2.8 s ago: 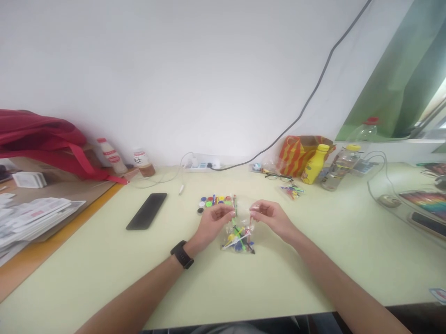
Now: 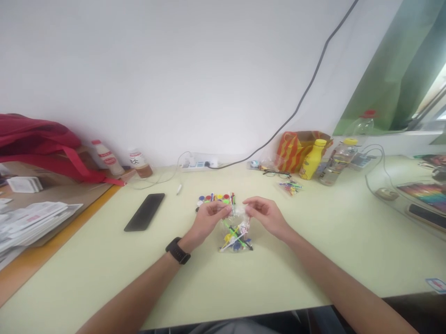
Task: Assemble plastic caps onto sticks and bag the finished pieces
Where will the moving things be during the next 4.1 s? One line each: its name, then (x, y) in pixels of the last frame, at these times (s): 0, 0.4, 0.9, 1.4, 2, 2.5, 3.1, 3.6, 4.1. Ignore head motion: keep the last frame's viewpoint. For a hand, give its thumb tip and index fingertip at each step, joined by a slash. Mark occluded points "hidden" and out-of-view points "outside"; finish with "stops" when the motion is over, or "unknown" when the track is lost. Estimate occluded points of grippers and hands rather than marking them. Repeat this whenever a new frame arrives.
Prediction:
left hand: (232, 208)/(232, 212) (232, 211)/(232, 210) (233, 212)/(233, 213) (230, 211)/(229, 212) (228, 210)/(228, 206) (226, 208)/(227, 206) (226, 209)/(227, 208) (233, 215)/(233, 209) (237, 222)/(238, 222)
right hand: (246, 209)/(243, 206) (243, 208)/(243, 209) (241, 210)/(242, 214) (243, 210)/(243, 208) (245, 209)/(241, 204) (246, 207)/(246, 207) (245, 208)/(244, 209) (240, 214)/(240, 218) (243, 220)/(244, 227)

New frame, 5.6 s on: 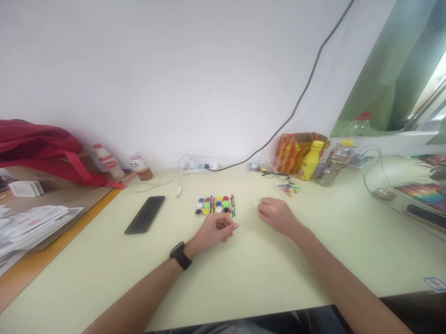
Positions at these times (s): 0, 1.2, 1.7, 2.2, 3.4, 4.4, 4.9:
bunch of colored caps and sticks: (224, 204) (224, 204) (229, 204) (231, 205) (235, 220) (235, 215) (236, 215)
white plastic cap: (219, 210) (219, 210) (219, 210) (219, 210) (219, 210) (225, 223) (231, 220)
black plastic cap: (226, 210) (226, 210) (228, 211) hidden (236, 221) stops
black plastic stick: hidden hidden hidden hidden (246, 219) (247, 210) (244, 207)
left hand: (238, 226)/(233, 231) (221, 206)/(219, 210) (234, 214)/(234, 197) (242, 207)/(240, 197) (219, 204)/(221, 194) (227, 226)/(235, 210) (232, 224)/(235, 219)
right hand: (262, 208)/(262, 216) (297, 205)/(299, 204) (258, 216)/(255, 212) (257, 218)/(253, 216) (252, 217)/(246, 214) (243, 222)/(241, 200) (254, 214)/(247, 215)

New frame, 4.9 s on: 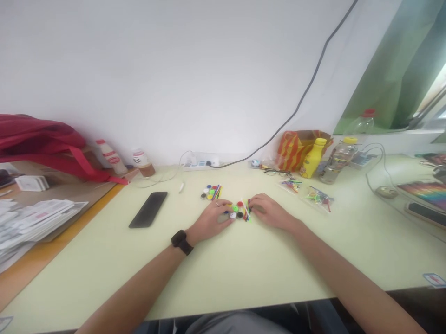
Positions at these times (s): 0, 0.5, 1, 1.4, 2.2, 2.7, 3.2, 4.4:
white plastic cap: (233, 215) (232, 213) (231, 206) (233, 210) (234, 213) (235, 213) (234, 213) (238, 210)
white plastic stick: (246, 207) (248, 206) (248, 189) (226, 208) (234, 210) (238, 208) (237, 208) (235, 211)
left hand: (234, 219)/(237, 215) (235, 215)/(234, 213) (235, 212)/(234, 206) (237, 214)/(237, 209) stops
right hand: (255, 210)/(248, 211) (248, 214)/(254, 217) (253, 199)/(255, 203) (242, 213)/(242, 216) (247, 215)/(246, 219) (248, 213)/(247, 215) (244, 211)/(244, 214) (250, 209)/(246, 200)

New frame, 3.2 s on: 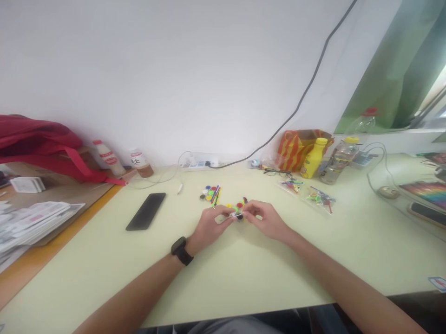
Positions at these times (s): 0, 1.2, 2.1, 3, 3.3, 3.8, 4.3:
right hand: (244, 214)/(244, 216) (249, 211)/(246, 202) (243, 212)/(242, 208) (243, 212)/(247, 213) (244, 211)/(243, 206) (250, 203)/(249, 209) (251, 203)/(246, 198)

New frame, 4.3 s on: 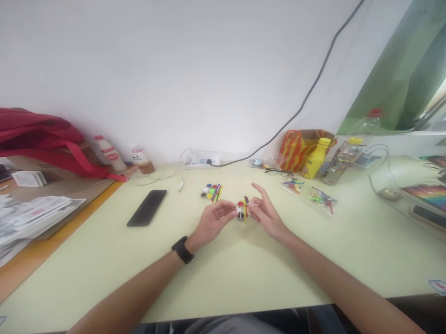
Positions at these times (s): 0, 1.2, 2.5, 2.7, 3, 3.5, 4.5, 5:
white plastic cap: (239, 210) (238, 208) (240, 211) (240, 212) (255, 200) hidden hidden (265, 202)
white plastic stick: (241, 212) (241, 209) (242, 212) (245, 220) (252, 199) (259, 198) (262, 196) (265, 194)
black plastic cap: (240, 215) (240, 215) (240, 215) (240, 215) (240, 215) (240, 216) (234, 211) (234, 209)
left hand: (237, 215)/(236, 208) (237, 213)/(236, 208) (239, 217)/(239, 211) (241, 220)/(240, 213) (236, 214)/(235, 205) (238, 224)/(246, 215) (238, 216)/(237, 209) (238, 215)/(238, 206)
right hand: (252, 202)/(247, 197) (253, 199)/(253, 219) (245, 209)/(246, 209) (242, 213)/(243, 212) (253, 199)/(254, 202) (265, 203)/(266, 205) (254, 202)/(254, 205) (244, 210)/(241, 207)

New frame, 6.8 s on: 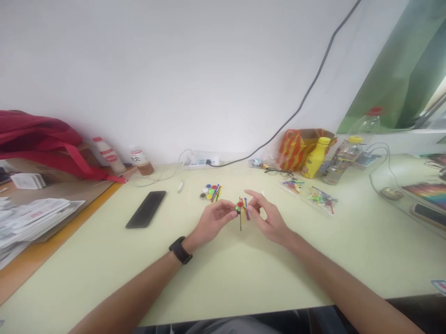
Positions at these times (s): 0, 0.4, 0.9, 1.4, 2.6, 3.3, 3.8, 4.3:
black plastic cap: (238, 211) (238, 210) (238, 211) (235, 207) (236, 210) (226, 202) stops
black plastic stick: (240, 216) (240, 215) (240, 212) (238, 207) (238, 213) (228, 204) (234, 207) (235, 199)
left hand: (237, 215)/(237, 210) (236, 215)/(236, 209) (236, 215)/(236, 209) (234, 212)/(232, 207) (236, 213)/(235, 208) (223, 203)/(227, 197) (225, 208)/(227, 199) (225, 208)/(227, 201)
right hand: (250, 208)/(244, 197) (248, 207)/(253, 217) (244, 211)/(244, 202) (252, 198)/(262, 222) (247, 206)/(252, 216) (251, 200)/(254, 207) stops

